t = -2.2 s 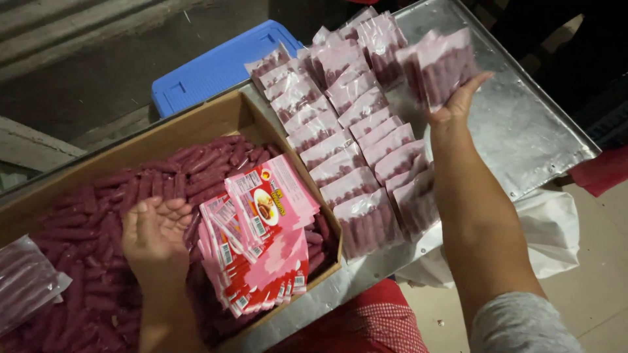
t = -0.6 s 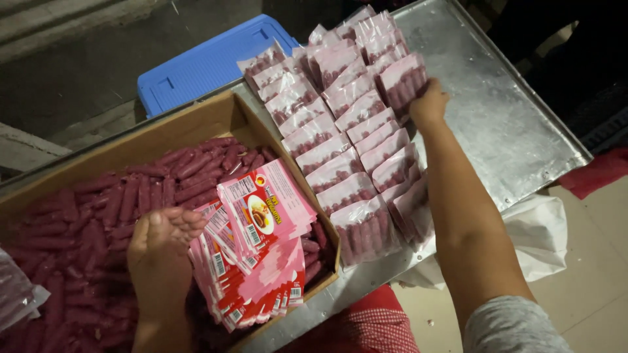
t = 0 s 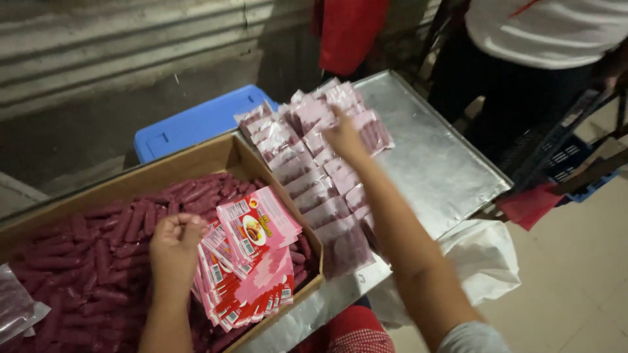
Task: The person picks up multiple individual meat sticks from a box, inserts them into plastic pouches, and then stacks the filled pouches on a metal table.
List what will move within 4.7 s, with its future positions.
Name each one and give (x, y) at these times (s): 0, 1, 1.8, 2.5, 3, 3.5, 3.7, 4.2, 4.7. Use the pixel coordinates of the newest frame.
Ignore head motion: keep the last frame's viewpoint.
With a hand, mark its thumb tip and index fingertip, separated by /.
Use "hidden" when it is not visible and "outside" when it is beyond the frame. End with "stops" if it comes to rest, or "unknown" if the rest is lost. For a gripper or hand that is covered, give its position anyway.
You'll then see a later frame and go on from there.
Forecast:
bunch of filled meat stick pouches: (17, 302) (17, 302) (17, 302) (17, 302) outside outside (63, 225) (184, 171) (197, 178)
left hand: (195, 219)/(193, 220) (214, 230)/(215, 222) (214, 231)/(215, 218) outside outside outside (31, 244)/(30, 239) outside outside
right hand: (319, 128)/(330, 105) (203, 197)/(194, 190) (223, 184)/(217, 176) (175, 205)/(166, 191) (173, 215)/(165, 201) (165, 214)/(161, 209) (164, 203)/(136, 216) (192, 179)/(175, 173) (210, 166)/(192, 171)

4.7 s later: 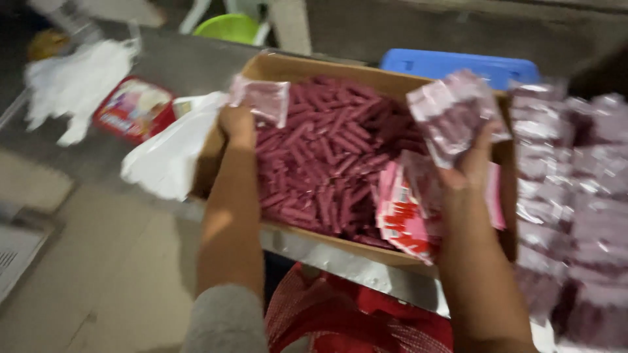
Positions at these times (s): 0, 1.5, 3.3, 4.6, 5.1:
bunch of filled meat stick pouches: (456, 116) (471, 110) outside outside outside
small stack of filled meat stick pouches: (261, 100) (250, 100) outside outside outside
left hand: (244, 105)/(244, 102) (239, 118)/(238, 106) (379, 123)/(383, 133) (376, 129)/(381, 146) (377, 129)/(382, 144)
right hand: (498, 112)/(468, 107) (509, 119)/(481, 98) outside outside outside

